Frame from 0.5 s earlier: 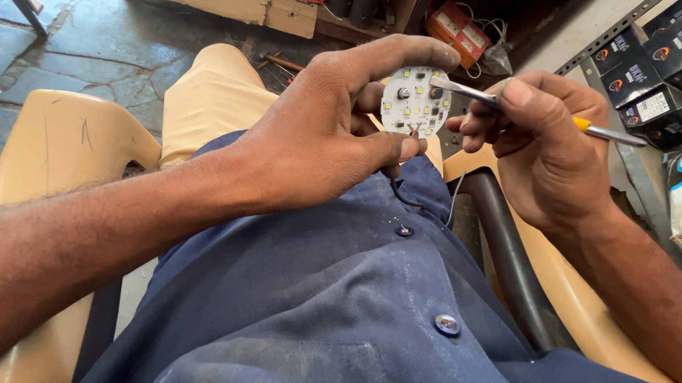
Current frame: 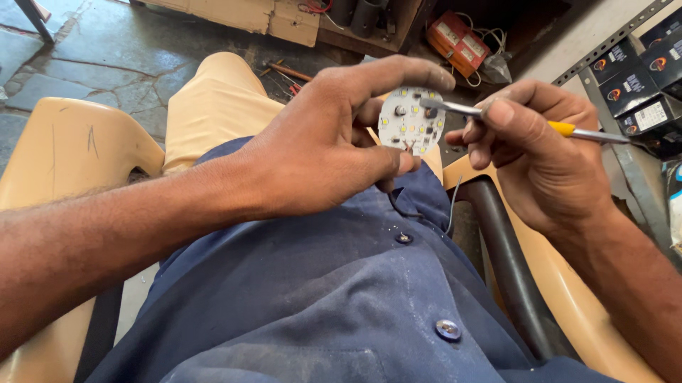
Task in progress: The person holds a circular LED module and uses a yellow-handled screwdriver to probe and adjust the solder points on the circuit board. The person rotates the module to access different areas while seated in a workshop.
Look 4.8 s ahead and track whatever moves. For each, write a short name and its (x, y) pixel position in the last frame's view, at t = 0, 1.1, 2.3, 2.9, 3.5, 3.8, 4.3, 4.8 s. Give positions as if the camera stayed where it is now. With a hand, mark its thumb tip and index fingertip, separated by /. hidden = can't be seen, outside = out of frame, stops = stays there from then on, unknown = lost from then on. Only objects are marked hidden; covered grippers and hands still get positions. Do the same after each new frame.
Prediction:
round white LED module: (411, 120) (410, 123) (410, 128) (411, 137) (413, 135) (413, 139) (415, 159) (412, 156)
yellow-handled screwdriver: (525, 121) (519, 123) (527, 121) (519, 133) (527, 126) (526, 133) (526, 144) (525, 141)
left hand: (406, 162)/(451, 85) (407, 167)/(456, 96) (405, 170)/(451, 100) (413, 176)/(447, 100) (413, 176)/(443, 98) (413, 181)/(441, 103) (420, 208)/(440, 135) (419, 201)/(435, 132)
right hand: (503, 112)/(496, 124) (499, 112)/(488, 130) (507, 105)/(496, 129) (488, 119)/(480, 137) (498, 107)/(490, 129) (496, 118)/(484, 135) (494, 134)/(484, 150) (497, 126)/(479, 144)

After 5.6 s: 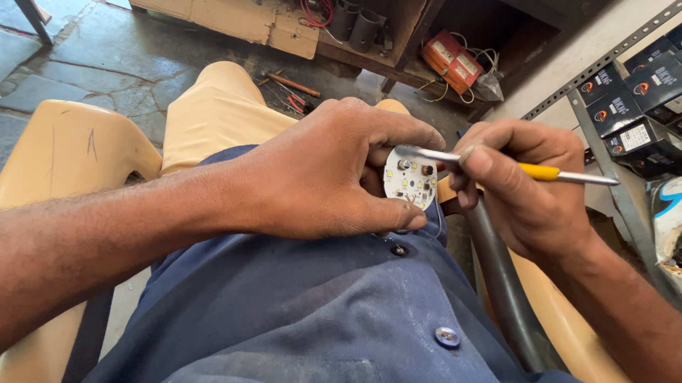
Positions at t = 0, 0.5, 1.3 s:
round white LED module: (410, 178) (411, 170) (411, 160)
left hand: (423, 223)/(444, 145) (424, 216)/(445, 136) (423, 205)/(446, 128)

